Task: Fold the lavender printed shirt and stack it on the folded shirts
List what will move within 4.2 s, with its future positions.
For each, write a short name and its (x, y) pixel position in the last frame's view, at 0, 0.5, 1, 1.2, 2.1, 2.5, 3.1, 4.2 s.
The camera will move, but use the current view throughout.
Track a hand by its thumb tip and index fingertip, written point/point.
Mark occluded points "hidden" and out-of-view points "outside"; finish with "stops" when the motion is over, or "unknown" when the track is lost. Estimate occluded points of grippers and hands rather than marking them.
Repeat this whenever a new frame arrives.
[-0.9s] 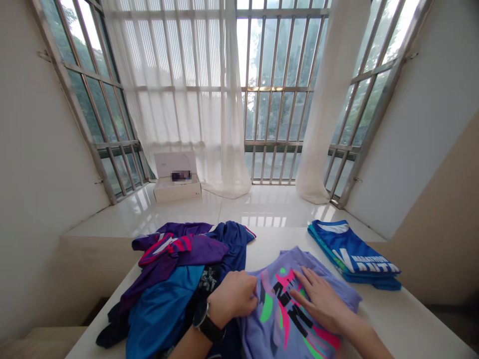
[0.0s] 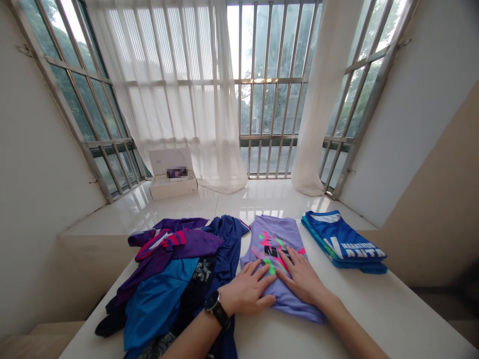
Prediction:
left hand: (275, 302)/(278, 276) (259, 299)/(271, 278) (256, 273)/(260, 275) (257, 270)/(260, 271) (274, 296)/(271, 292) (268, 292)/(269, 291) (269, 294)/(270, 286) (271, 290)/(266, 290)
right hand: (276, 270)/(278, 251) (289, 252)/(286, 255) (278, 290)/(277, 283) (283, 282)/(282, 285) (282, 293)/(285, 293) (298, 298)/(298, 296) (307, 299)/(307, 293) (303, 314)/(300, 299)

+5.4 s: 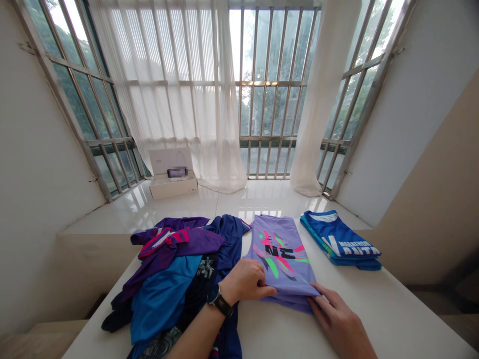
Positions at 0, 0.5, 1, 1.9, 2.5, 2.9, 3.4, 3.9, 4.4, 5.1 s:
lavender printed shirt: (280, 258) (280, 259) (280, 260) (281, 260) (278, 259) (280, 260) (278, 261) (281, 273) (304, 301) (313, 295)
left hand: (275, 294)/(263, 291) (269, 297)/(266, 287) (263, 290)/(265, 285) (260, 270)/(260, 271) (257, 282)/(252, 285) (253, 272)/(251, 275) (272, 302)/(269, 294) (239, 268)/(247, 271) (261, 279)/(261, 262) (263, 282)/(266, 283)
right hand: (312, 302)/(308, 295) (315, 308)/(310, 302) (316, 307)/(308, 298) (267, 273)/(268, 279) (273, 265)/(271, 267) (264, 291)/(263, 288) (286, 268)/(285, 273) (282, 306)/(277, 298) (286, 331)/(272, 308) (295, 305)/(300, 279)

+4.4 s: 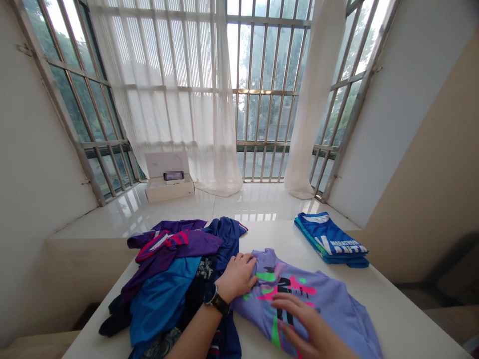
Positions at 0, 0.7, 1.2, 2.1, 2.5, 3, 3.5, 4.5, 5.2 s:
lavender printed shirt: (299, 297) (307, 292) (296, 285) (279, 258) stops
left hand: (258, 278)/(258, 262) (261, 281)/(264, 282) (263, 271)/(258, 256) (269, 307)/(267, 288) (262, 293)/(260, 292) (260, 291)/(262, 293) (259, 292)/(259, 294) (278, 296)/(272, 285) (292, 292)/(292, 284)
right hand: (284, 326)/(270, 305) (291, 302)/(296, 278) (280, 302)/(275, 271) (293, 288)/(288, 283) (273, 303)/(267, 298) (270, 294)/(268, 299) (274, 288)/(268, 278) (320, 306)/(318, 305) (307, 302)/(311, 308)

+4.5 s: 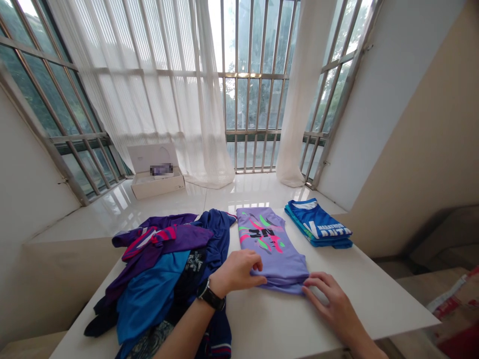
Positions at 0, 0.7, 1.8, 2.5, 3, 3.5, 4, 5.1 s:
left hand: (266, 282)/(261, 272) (281, 276)/(281, 269) (283, 278)/(279, 270) (284, 295)/(283, 282) (268, 289)/(267, 279) (268, 286)/(264, 261) (251, 245)/(250, 249) (246, 244)/(248, 243)
right hand: (306, 287)/(305, 286) (295, 284)/(299, 289) (296, 278)/(294, 281) (301, 284)/(293, 278) (294, 293)/(291, 274) (288, 258)/(284, 261) (283, 243)/(286, 251) (282, 246)/(290, 252)

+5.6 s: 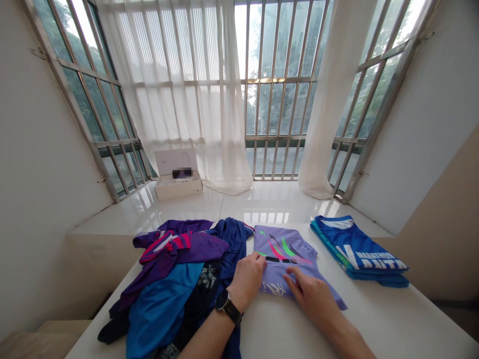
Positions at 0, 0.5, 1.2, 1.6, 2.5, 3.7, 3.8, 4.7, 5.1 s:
lavender printed shirt: (289, 264) (285, 266) (282, 256) (285, 261) (292, 272) (284, 262) stops
left hand: (263, 262)/(265, 266) (284, 292)/(293, 289) (279, 281)/(267, 272) (296, 320)/(298, 295) (281, 318)/(285, 295) (280, 284)/(272, 260) (277, 285)/(272, 260) (264, 264)/(264, 265) (260, 265)/(261, 262)
right hand: (287, 274)/(287, 273) (294, 277)/(297, 262) (306, 276)/(301, 277) (315, 268)/(311, 267) (310, 262)/(307, 256) (305, 272)/(303, 270) (306, 267)/(307, 271) (308, 267)/(315, 278) (310, 264)/(313, 253)

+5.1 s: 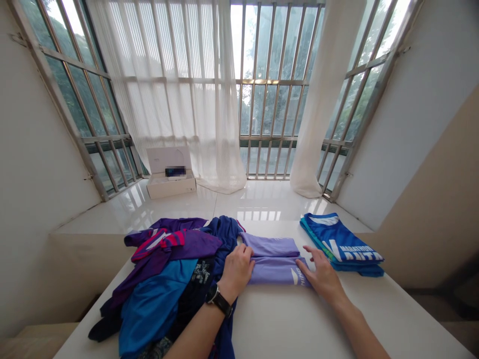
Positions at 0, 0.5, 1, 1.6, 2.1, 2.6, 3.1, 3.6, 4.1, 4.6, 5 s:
lavender printed shirt: (274, 259) (275, 259) (273, 259) (274, 259) (273, 260) (274, 260) (273, 260) (275, 261) (275, 261) (271, 279) (276, 271)
left hand: (252, 261)/(253, 257) (251, 265)/(263, 259) (252, 263)/(259, 261) (250, 265)/(259, 260) (252, 262)/(258, 259) (253, 262)/(256, 260) (252, 259)/(254, 260) (260, 263)/(263, 259) (271, 279)/(274, 266) (259, 260)/(260, 258) (272, 301)/(274, 263)
right hand: (299, 258)/(302, 248) (298, 260)/(291, 253) (296, 260)/(294, 252) (295, 260)/(290, 252) (294, 258)/(289, 250) (296, 253)/(292, 251) (294, 256)/(295, 257) (296, 255)/(297, 260) (293, 259)/(293, 263) (281, 287)/(277, 291) (283, 261)/(285, 269)

